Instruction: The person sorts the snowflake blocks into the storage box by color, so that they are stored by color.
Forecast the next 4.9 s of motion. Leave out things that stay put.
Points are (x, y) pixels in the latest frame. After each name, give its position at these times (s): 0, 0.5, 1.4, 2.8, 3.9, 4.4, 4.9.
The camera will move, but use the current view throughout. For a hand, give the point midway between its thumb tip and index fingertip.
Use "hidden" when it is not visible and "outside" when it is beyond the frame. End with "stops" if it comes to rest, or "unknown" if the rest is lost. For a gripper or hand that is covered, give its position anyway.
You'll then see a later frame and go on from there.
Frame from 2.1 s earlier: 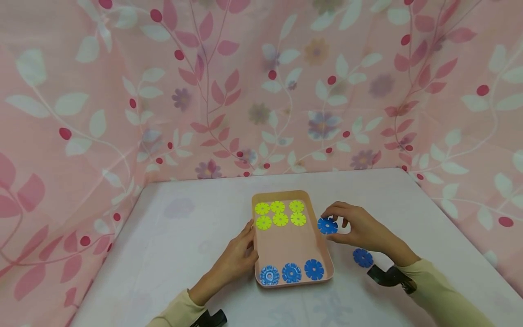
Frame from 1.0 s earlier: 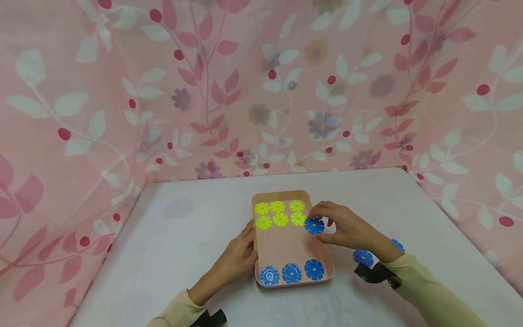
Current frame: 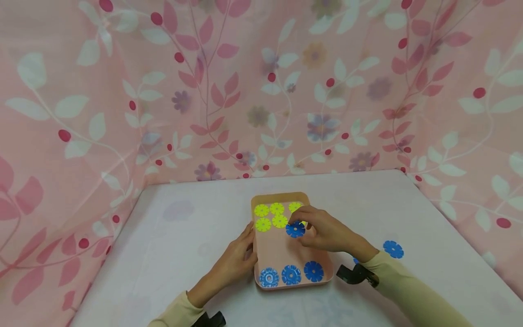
blue snowflake block: (296, 229) (288, 237) (282, 240) (271, 248) (267, 257) stops
right hand: (292, 235) (284, 242) (278, 246) (267, 253) (271, 251) (289, 231) (319, 222)

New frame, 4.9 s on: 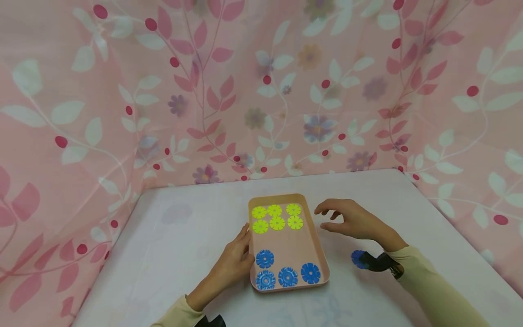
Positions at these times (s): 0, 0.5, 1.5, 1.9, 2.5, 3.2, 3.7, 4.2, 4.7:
blue snowflake block: (391, 248) (391, 248) (391, 248) (389, 246) (390, 246) (391, 248) (388, 237) (379, 228) (361, 223)
right hand: (317, 222) (346, 221) (386, 238) (387, 245) (387, 249) (386, 253) (382, 244) (373, 233) (355, 228)

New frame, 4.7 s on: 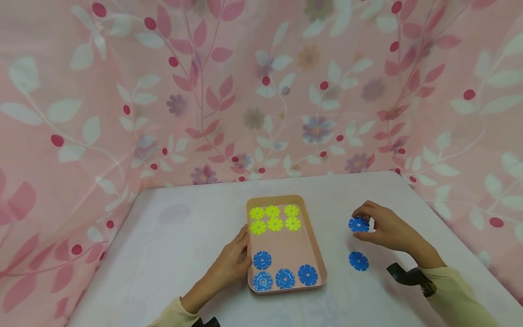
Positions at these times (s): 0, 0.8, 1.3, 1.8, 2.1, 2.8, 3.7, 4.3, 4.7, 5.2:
blue snowflake block: (359, 224) (329, 226) (318, 229) (307, 232) (300, 235) (289, 241) (284, 245) (282, 251) stops
right hand: (353, 229) (323, 231) (313, 235) (302, 237) (294, 240) (283, 247) (277, 251) (278, 255) (283, 242) (315, 233)

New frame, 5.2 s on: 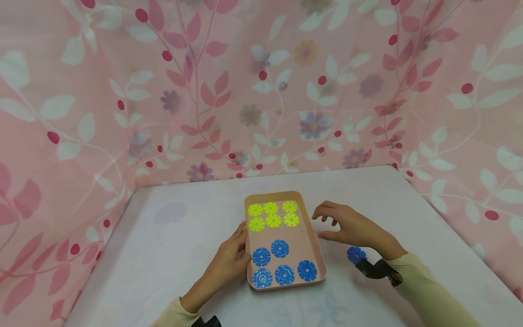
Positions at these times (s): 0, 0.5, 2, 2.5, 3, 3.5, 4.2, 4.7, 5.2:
blue snowflake block: (356, 255) (356, 255) (357, 256) (356, 257) (356, 256) (351, 241) (323, 225) (309, 231) (304, 238)
left hand: (249, 239) (249, 239) (271, 255) (266, 250) (249, 241) stops
right hand: (314, 230) (348, 238) (351, 262) (350, 264) (350, 263) (346, 247) (319, 230) (305, 236) (301, 242)

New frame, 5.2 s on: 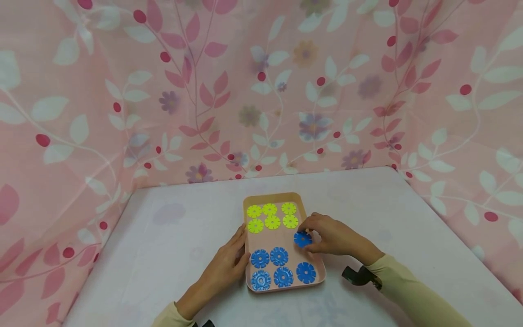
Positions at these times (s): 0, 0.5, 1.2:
blue snowflake block: (303, 239) (300, 244) (300, 249)
right hand: (300, 244) (298, 248) (297, 255)

